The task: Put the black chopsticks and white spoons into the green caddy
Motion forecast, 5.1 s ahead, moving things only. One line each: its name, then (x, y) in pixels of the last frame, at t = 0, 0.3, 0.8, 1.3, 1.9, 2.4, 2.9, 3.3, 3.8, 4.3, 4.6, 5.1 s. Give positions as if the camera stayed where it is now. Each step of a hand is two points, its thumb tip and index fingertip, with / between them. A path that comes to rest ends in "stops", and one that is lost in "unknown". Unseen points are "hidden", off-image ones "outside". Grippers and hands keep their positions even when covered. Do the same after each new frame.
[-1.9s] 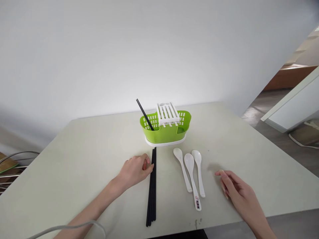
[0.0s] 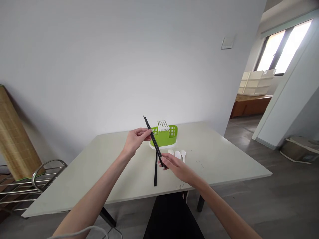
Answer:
pair of black chopsticks: (154, 141) (151, 137) (151, 143) (152, 140) (137, 122) (146, 125) (149, 127) stops
pair of black chopsticks: (156, 170) (156, 170) (156, 170) (156, 170) (156, 170) (156, 170) (156, 170) (156, 170) (156, 170) (145, 159) (138, 161) (151, 146)
left hand: (153, 130)/(152, 132) (149, 131)/(148, 133) (145, 133)/(146, 135) (144, 131)/(144, 133) (132, 115)/(131, 117) (146, 120)/(144, 122) (151, 125)/(147, 126) (146, 126)/(144, 130) (158, 160)/(153, 162) (145, 159)/(145, 162) (140, 157)/(140, 161) (151, 138)/(151, 143)
right hand: (163, 158)/(158, 158) (161, 154)/(156, 157) (163, 159)/(158, 163) (167, 152)/(165, 162) (198, 149)/(198, 150) (197, 152)/(194, 157) (197, 153)/(194, 157) (197, 153)/(194, 157) (198, 154)/(195, 158) (198, 155)/(195, 159) (197, 155)/(194, 159) (170, 153)/(167, 153)

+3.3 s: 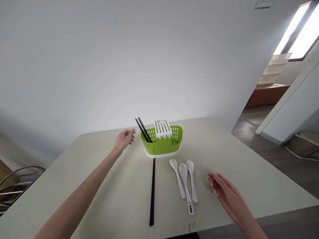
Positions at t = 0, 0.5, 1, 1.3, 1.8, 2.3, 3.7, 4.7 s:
pair of black chopsticks: (153, 192) (153, 192) (138, 176) (128, 181) (145, 169) (145, 162) (143, 169) (134, 157)
left hand: (137, 129)/(136, 135) (156, 179)/(149, 180) (137, 176)/(137, 182) (130, 174)/(130, 181) (145, 154)/(144, 161) (140, 155)/(143, 157) (131, 158)/(133, 158) (115, 145)/(116, 146)
right hand: (215, 175)/(207, 177) (214, 175)/(208, 178) (214, 175)/(208, 178) (213, 176)/(207, 179) (175, 180)/(170, 176) (157, 176)/(155, 189) (160, 181)/(167, 199) (186, 177)/(177, 176)

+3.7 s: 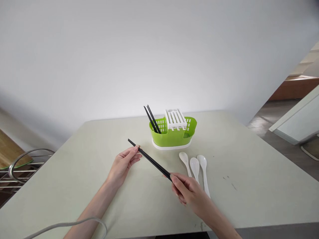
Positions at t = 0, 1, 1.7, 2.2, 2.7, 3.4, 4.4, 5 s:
pair of black chopsticks: (151, 160) (141, 146) (143, 115) (148, 119) (150, 119) stops
white spoon: (205, 175) (205, 175) (205, 175) (205, 175) (205, 175) (205, 175) (205, 175) (210, 162)
left hand: (138, 147)/(140, 148) (121, 132)/(122, 134) (137, 102)/(134, 107) (149, 110)/(144, 114) (152, 112)/(146, 114) (141, 123)/(142, 130) (146, 133)/(146, 140) (145, 134)/(146, 141)
right hand: (172, 175)/(179, 193) (202, 172)/(189, 170) (224, 171)/(219, 171) (223, 171)/(219, 171) (224, 172)/(220, 172) (223, 172)/(221, 173) (203, 167)/(205, 175) (209, 157)/(216, 173)

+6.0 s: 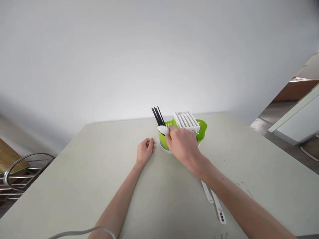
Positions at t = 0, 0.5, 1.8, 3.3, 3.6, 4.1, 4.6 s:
white spoon: (167, 132) (162, 137) (156, 134) (163, 129) (163, 129) (162, 128) (160, 126)
left hand: (154, 138)/(155, 145) (154, 139)/(154, 146) (153, 141)/(153, 148) (154, 139)/(155, 146) (151, 137)/(153, 141) (158, 125)/(163, 120) (157, 121)/(162, 122)
right hand: (169, 132)/(171, 137) (162, 137)/(167, 143) (155, 134)/(157, 133) (183, 151)/(178, 154) (206, 164)/(200, 165) (234, 171)/(226, 170) (231, 171)/(223, 171)

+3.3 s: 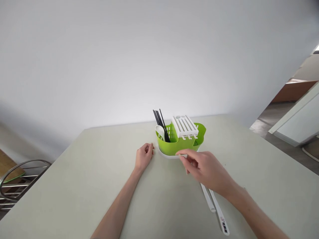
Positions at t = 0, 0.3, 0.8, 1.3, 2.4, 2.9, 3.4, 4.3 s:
white spoon: (216, 202) (216, 202) (216, 202) (216, 202) (216, 202) (216, 202) (216, 202) (226, 186)
left hand: (153, 143)/(154, 151) (150, 141)/(152, 146) (157, 129)/(162, 124) (155, 125)/(160, 126) (146, 129)/(148, 127) (141, 143)/(140, 144) (140, 145)/(137, 144) (142, 146)/(141, 146)
right hand: (182, 156)/(177, 159) (207, 170)/(201, 170) (236, 176)/(228, 175) (233, 176)/(225, 176) (231, 179)/(223, 178) (227, 177)/(221, 178) (209, 172)/(208, 176) (215, 154)/(211, 154)

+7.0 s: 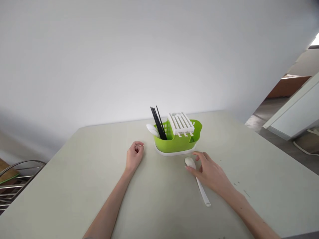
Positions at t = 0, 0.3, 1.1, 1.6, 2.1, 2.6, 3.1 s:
white spoon: (198, 182) (194, 177) (198, 184) (152, 130) (167, 124) (172, 131) (168, 131)
left hand: (143, 147)/(143, 146) (143, 147)/(143, 146) (182, 172)/(182, 171) (128, 124)/(129, 126) (143, 124)/(146, 122) (155, 132)/(158, 131) (151, 135)/(156, 132)
right hand: (190, 165)/(192, 157) (189, 168)/(187, 164) (185, 174)/(189, 189) (209, 171)/(204, 179) (208, 176)/(207, 185) stops

